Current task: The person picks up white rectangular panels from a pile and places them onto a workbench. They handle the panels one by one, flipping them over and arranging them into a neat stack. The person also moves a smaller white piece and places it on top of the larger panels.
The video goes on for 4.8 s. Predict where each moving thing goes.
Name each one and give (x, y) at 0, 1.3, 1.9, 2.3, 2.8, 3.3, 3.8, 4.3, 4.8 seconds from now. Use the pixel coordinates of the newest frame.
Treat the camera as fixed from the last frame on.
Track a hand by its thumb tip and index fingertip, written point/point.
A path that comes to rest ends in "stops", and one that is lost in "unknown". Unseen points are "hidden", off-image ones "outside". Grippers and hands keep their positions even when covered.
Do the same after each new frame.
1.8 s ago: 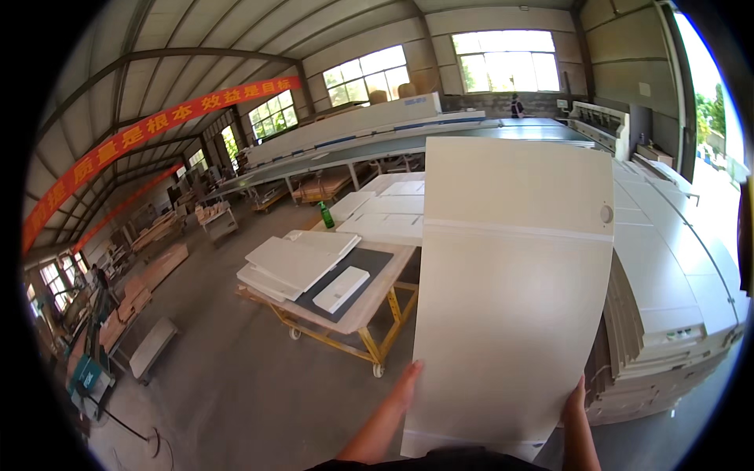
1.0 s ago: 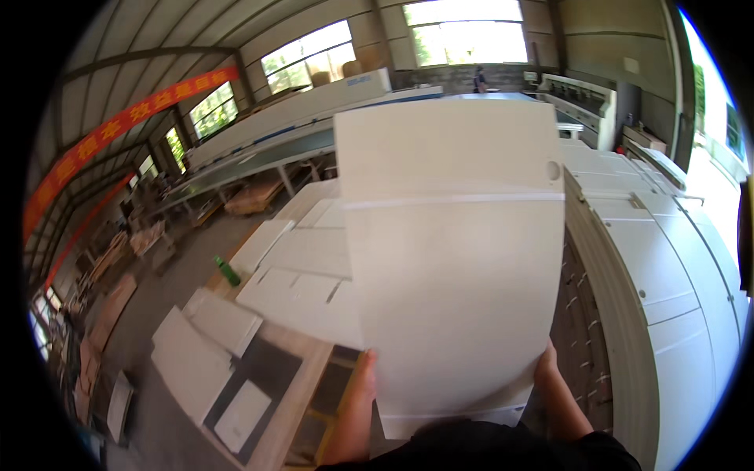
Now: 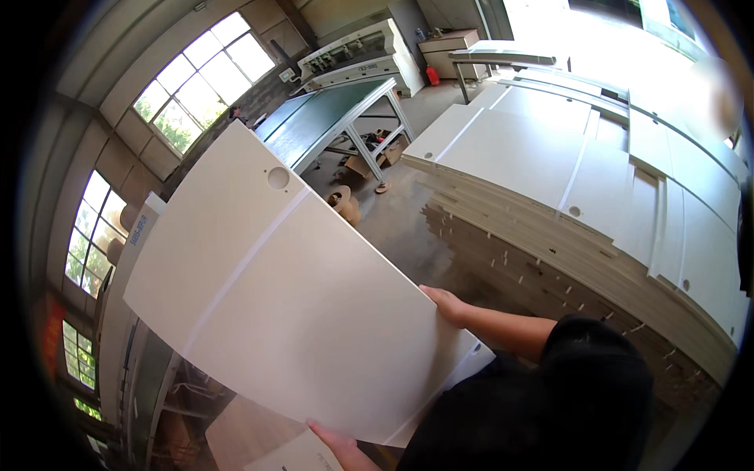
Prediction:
strapped bundle of white panels: (304, 300) (365, 88) (439, 57) (481, 84) (504, 110) (503, 113) (484, 106) (479, 97) (486, 85)
left hand: (304, 422)/(311, 401) (319, 126)/(334, 126) (393, 75)/(408, 79) (457, 71)/(468, 80) (490, 86)/(496, 99) (497, 88)/(499, 103) (493, 81)/(492, 94) (469, 75)/(468, 87) (477, 66)/(477, 76)
right hand: (422, 286)/(410, 301) (396, 124)/(392, 126) (424, 107)/(429, 107) (447, 120)/(453, 118) (463, 145)/(469, 144) (443, 139)/(452, 141) (419, 127)/(427, 128) (419, 114)/(428, 118) (425, 107)/(435, 110)

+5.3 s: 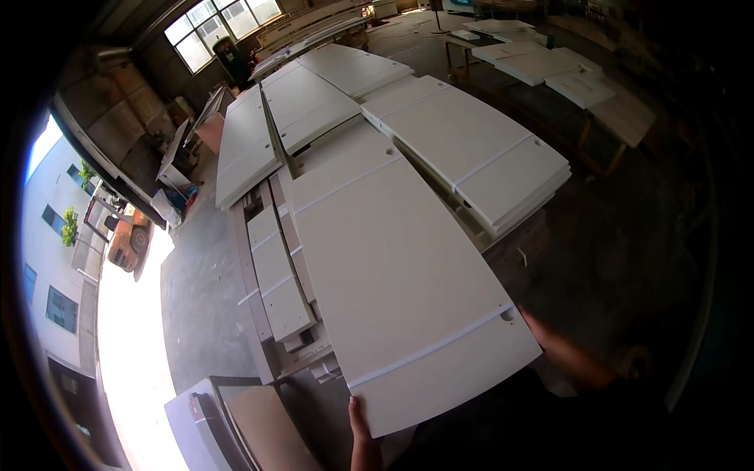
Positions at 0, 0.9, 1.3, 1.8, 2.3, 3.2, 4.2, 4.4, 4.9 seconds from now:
strapped bundle of white panels: (398, 259) (379, 216) (377, 211) (367, 195) (366, 194) (366, 201) (381, 195) stops
left hand: (352, 398)/(369, 385) (365, 353)/(376, 350) (353, 334)/(368, 333) (355, 318)/(370, 319) (343, 271)/(328, 265) (339, 263)/(330, 259) (347, 276)/(331, 263) (351, 269)/(344, 260) (694, 192)/(692, 221)
right hand: (518, 306)/(496, 313) (528, 265)/(513, 271) (514, 262)/(503, 269) (501, 250)/(483, 252) (498, 246)/(482, 251) (463, 252)/(462, 232) (468, 275)/(465, 254) (509, 305)/(511, 286) (586, 316)/(585, 311)

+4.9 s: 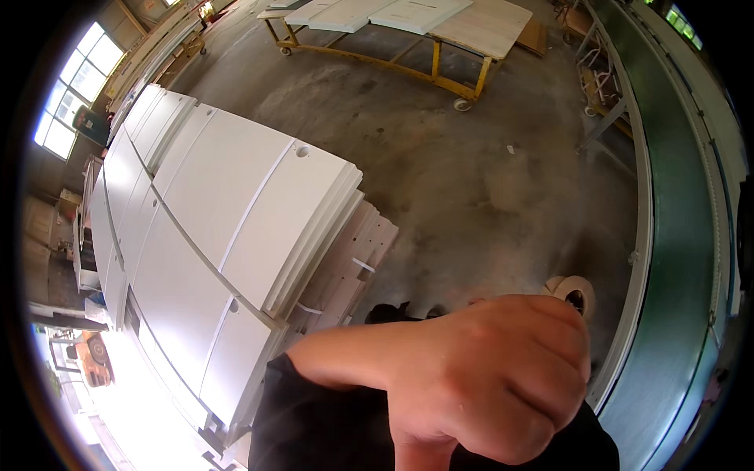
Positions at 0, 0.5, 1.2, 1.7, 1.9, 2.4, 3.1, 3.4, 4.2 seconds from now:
small white panel with printed logo: (421, 12) (421, 12) (421, 12) (421, 12) (421, 12) (416, 13) (426, 28) (428, 26) (428, 15)
left hand: outside/(496, 418) (514, 126)/(511, 123) (357, 133)/(351, 141) (355, 77)/(356, 82) (356, 44)/(353, 50) (368, 35)/(365, 45) (384, 42)/(392, 53) (388, 42)/(392, 56) (388, 38)/(382, 39)
right hand: (460, 315)/(461, 305) (506, 224)/(508, 222) (482, 111)/(484, 118) (441, 52)/(443, 58) (431, 48)/(432, 58) (422, 44)/(424, 55) (445, 59)/(448, 76) (444, 53)/(450, 69) (441, 45)/(447, 57)

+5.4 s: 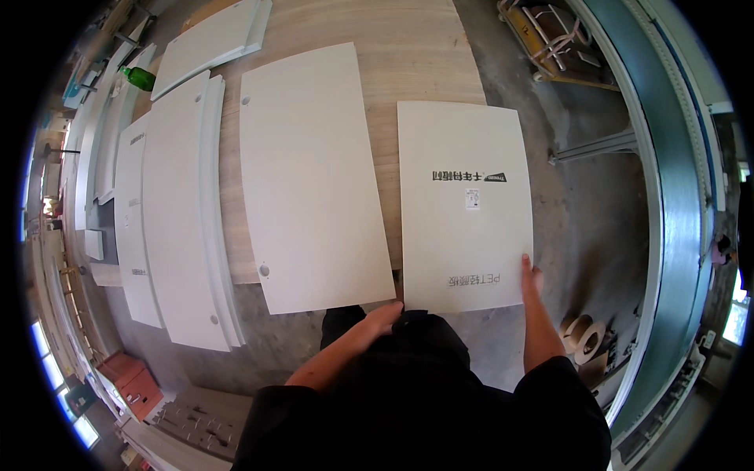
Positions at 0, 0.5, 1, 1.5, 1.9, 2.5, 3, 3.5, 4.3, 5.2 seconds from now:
small white panel with printed logo: (467, 203) (449, 178) (441, 168) stops
medium white panel with hinge holes: (312, 179) (312, 179) (312, 179) (327, 173) (300, 203) (297, 188) (297, 189) (281, 201) stops
long white panel with hinge holes: (177, 212) (177, 212) (177, 212) (177, 212) (177, 212) (177, 212) (177, 212) (201, 209) (193, 230) (168, 265)
left hand: (408, 325)/(406, 312) (312, 341)/(306, 338) (299, 320)/(293, 311) (297, 283)/(300, 290) (272, 307)/(280, 314) (258, 283)/(259, 290) (225, 322)/(224, 316) (188, 324)/(183, 325) (198, 331)/(209, 337) (175, 351)/(184, 354)
right hand: (524, 255)/(524, 269) (498, 232)/(516, 230) (470, 231)/(491, 214) (398, 273)/(420, 251) (375, 295)/(391, 283) (366, 268)/(370, 270) (360, 284)/(373, 280) (261, 326)/(267, 315) (255, 319)/(271, 314) (215, 317)/(226, 316)

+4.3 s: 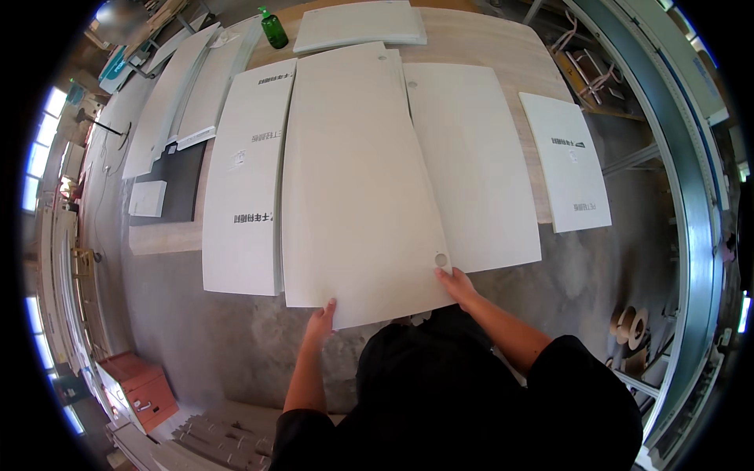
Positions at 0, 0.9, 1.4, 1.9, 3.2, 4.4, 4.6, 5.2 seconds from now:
long white panel with hinge holes: (357, 179) (322, 207) (249, 197) (250, 180) (244, 178) (258, 182) (270, 187) (320, 193)
left hand: (332, 301)/(336, 314) (298, 324)/(307, 331) (199, 282)/(202, 291) (231, 299)/(213, 291) (272, 301)/(251, 290) (218, 283)/(225, 299) (233, 293)/(246, 306) (283, 316)/(290, 324)
right hand: (438, 271)/(442, 273) (403, 264)/(407, 268) (276, 261)/(290, 267) (409, 287)/(416, 287) (415, 284)/(428, 287) (313, 300)/(321, 296) (320, 261)/(326, 264) (386, 286)/(386, 292)

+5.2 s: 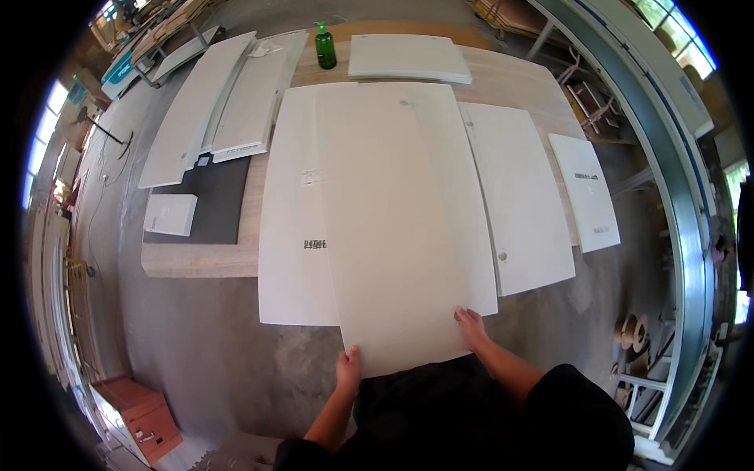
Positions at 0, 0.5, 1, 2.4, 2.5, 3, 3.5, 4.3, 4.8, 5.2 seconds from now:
small white panel with printed logo: (588, 191) (588, 191) (588, 191) (588, 191) (588, 191) (588, 191) (588, 191) (583, 192) (588, 213) (598, 214)
long white panel with hinge holes: (389, 221) (388, 220) (423, 212) (396, 215) stops
left hand: (354, 346)/(357, 354) (361, 344)/(363, 351) (370, 325)/(368, 332) (486, 408)/(484, 407) (489, 413)/(487, 413) (517, 425)/(513, 423) (490, 433)/(493, 433) (558, 313)/(550, 312) (508, 317)/(503, 322) (562, 278)/(554, 281)
right hand: (460, 308)/(456, 315) (463, 305)/(460, 312) (475, 300)/(474, 307) (457, 272)/(452, 248) (448, 277)/(444, 253) (498, 352)/(491, 346) (554, 322)/(553, 316) (603, 238)/(597, 241) (606, 266)/(602, 268) (614, 265)/(609, 265)

